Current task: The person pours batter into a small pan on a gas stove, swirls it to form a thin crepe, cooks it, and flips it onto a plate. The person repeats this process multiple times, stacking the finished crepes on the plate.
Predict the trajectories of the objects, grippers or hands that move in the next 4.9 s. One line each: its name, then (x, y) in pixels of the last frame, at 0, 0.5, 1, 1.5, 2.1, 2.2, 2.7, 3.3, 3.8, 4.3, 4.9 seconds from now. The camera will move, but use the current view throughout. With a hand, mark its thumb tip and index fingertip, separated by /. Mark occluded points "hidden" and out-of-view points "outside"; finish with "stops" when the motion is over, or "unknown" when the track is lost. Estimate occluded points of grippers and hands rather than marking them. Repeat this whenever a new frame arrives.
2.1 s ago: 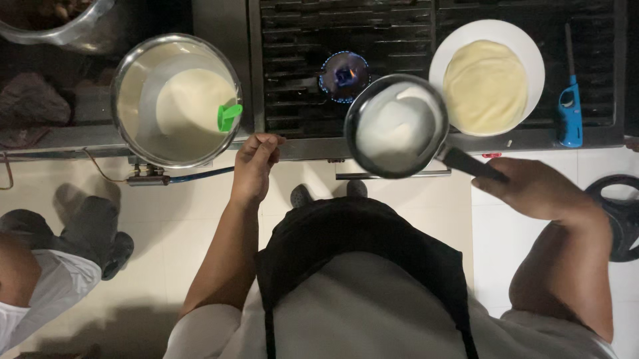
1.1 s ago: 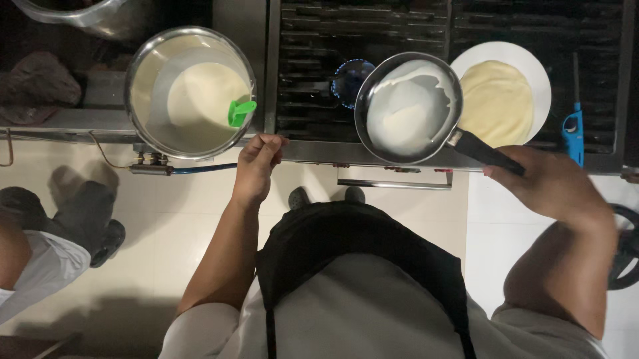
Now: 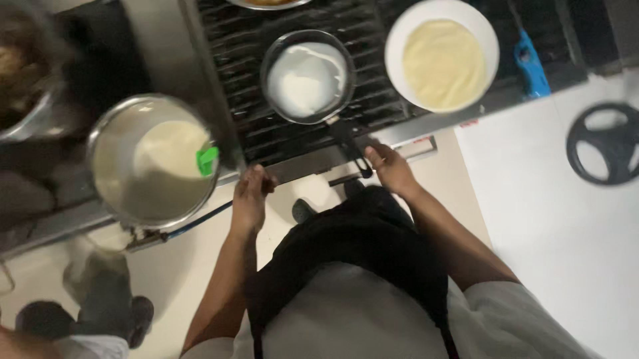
small black frying pan: (308, 78) (308, 78) (308, 78) (308, 78) (308, 78) (308, 78) (308, 78) (308, 78) (308, 78) (308, 78) (286, 101)
pale yellow crepe: (444, 64) (444, 64) (424, 95) (442, 94) (435, 101) (434, 101) (463, 108) (431, 86) (428, 74) (409, 88) (409, 88)
thin whitish crepe: (307, 79) (307, 79) (307, 79) (307, 79) (307, 79) (307, 79) (307, 79) (307, 79) (307, 79) (307, 79) (285, 104)
left hand: (258, 167)/(265, 183) (376, 132)/(369, 127) (420, 128)/(412, 122) (422, 89)/(421, 68) (417, 94)/(412, 77) (411, 95)/(409, 80) (432, 121)/(427, 119) (404, 61)/(394, 52) (404, 134)/(405, 114) (355, 167)/(349, 149) (275, 213)/(258, 192)
right hand: (368, 150)/(375, 144) (467, 92)/(467, 84) (440, 79)/(443, 76) (444, 87)/(443, 83) (444, 81)/(442, 76) (446, 79)/(444, 75) (465, 108)/(458, 105) (458, 50)/(457, 42) (432, 127)/(431, 107) (390, 157)/(387, 144) (333, 177)/(336, 175)

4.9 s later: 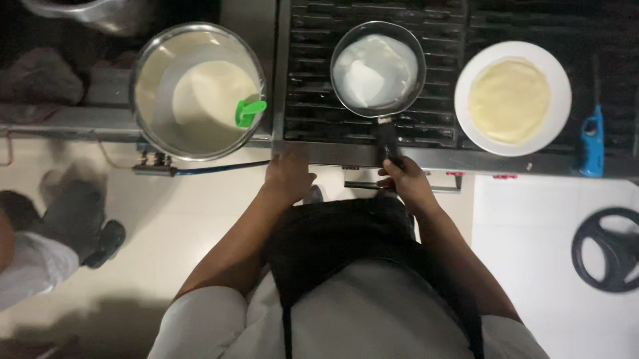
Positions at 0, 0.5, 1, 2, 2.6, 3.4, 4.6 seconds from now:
small black frying pan: (378, 70) (385, 68) (392, 65) (388, 69) stops
thin whitish crepe: (375, 72) (382, 69) stops
left hand: (314, 177)/(303, 151) (311, 182)/(304, 156) (316, 186)/(306, 158) (314, 190)/(301, 160) (317, 189)/(304, 157) (308, 183)/(304, 167) (319, 187)/(306, 162)
right hand: (386, 162)/(385, 162) (391, 160)/(396, 151) (388, 156)/(392, 149) (415, 149)/(394, 157) (411, 153)/(402, 159) stops

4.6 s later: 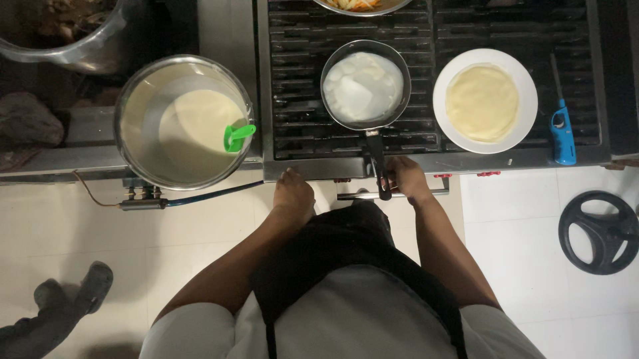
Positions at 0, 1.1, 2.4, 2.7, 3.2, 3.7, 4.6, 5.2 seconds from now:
left hand: (313, 202)/(297, 179) (313, 202)/(297, 182) (309, 201)/(298, 181) (311, 204)/(297, 182) (311, 200)/(296, 179) (312, 201)/(296, 177) (306, 201)/(295, 181) (300, 197)/(293, 180)

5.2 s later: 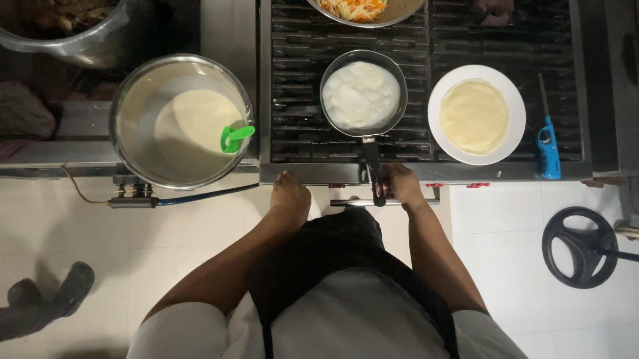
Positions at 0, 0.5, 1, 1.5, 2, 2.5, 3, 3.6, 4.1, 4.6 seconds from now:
small black frying pan: (363, 94) (363, 94) (363, 94) (363, 94) (363, 94) (363, 94) (363, 94) (354, 82) stops
thin whitish crepe: (361, 96) (361, 96) (361, 96) (361, 96) (361, 96) (361, 96) (361, 96) (351, 85) stops
right hand: (391, 165)/(382, 172) (391, 165)/(382, 172) (389, 165)/(382, 174) (390, 166)/(382, 173) (390, 166)/(382, 171) (389, 165)/(382, 171) (389, 165)/(379, 172) (376, 161)/(368, 170) (388, 160)/(374, 171) (380, 160)/(377, 167)

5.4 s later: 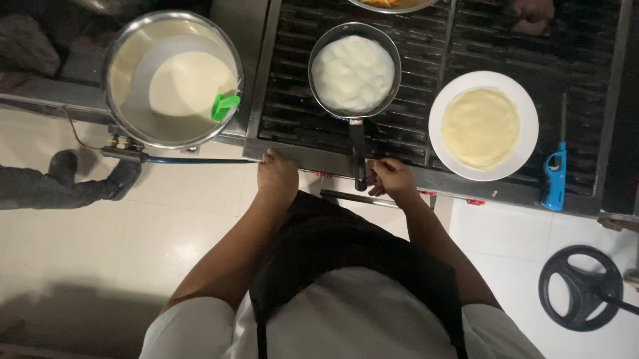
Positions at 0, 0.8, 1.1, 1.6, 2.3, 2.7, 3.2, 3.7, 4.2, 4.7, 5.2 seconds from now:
small black frying pan: (355, 71) (355, 71) (355, 71) (355, 71) (355, 71) (355, 71) (355, 71) (355, 71) (381, 65) (534, 97) (495, 117)
thin whitish crepe: (352, 74) (352, 74) (352, 74) (352, 74) (352, 74) (352, 74) (352, 74) (352, 74) (378, 68) hidden hidden
left hand: (287, 170)/(280, 165) (287, 175)/(282, 168) (288, 174)/(282, 168) (290, 174)/(284, 167) (291, 175)/(288, 167) (291, 176)/(283, 169) (291, 176)/(285, 170) (290, 176)/(283, 168) (299, 168)/(284, 162) stops
right hand: (374, 163)/(372, 167) (374, 163)/(371, 169) (374, 163)/(372, 170) (374, 164)/(372, 171) (374, 165)/(371, 170) (374, 166)/(372, 173) (374, 167)/(372, 172) (376, 163)/(369, 170) (383, 152)/(372, 161) (502, 182)/(520, 177) (477, 191)/(500, 185)

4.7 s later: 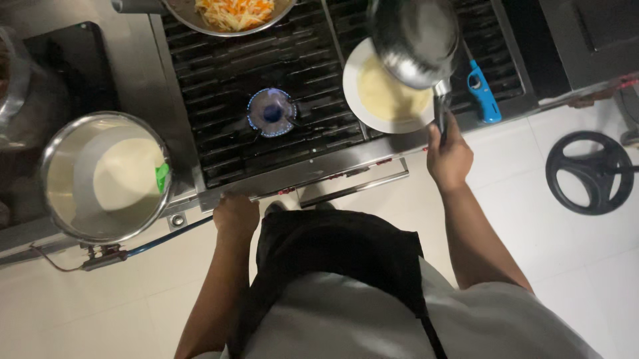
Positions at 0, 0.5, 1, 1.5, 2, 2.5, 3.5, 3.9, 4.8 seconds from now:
small black frying pan: (414, 42) (399, 73) (401, 72) (401, 69) (400, 72) (404, 70) (338, 58) (270, 105) (236, 114)
left hand: (255, 202)/(237, 202) (256, 203)/(235, 202) (255, 203)/(235, 201) (256, 204)/(237, 204) (256, 204)/(232, 201) (255, 204)/(233, 199) (254, 202)/(233, 200) (255, 206)/(240, 201) (138, 226)/(130, 222)
right hand: (430, 128)/(445, 115) (421, 144)/(437, 129) (420, 145)/(436, 129) (421, 143)/(437, 128) (421, 145)/(435, 131) (423, 147)/(438, 133) (359, 156)/(364, 159) (309, 175)/(317, 180) (230, 178)/(230, 164)

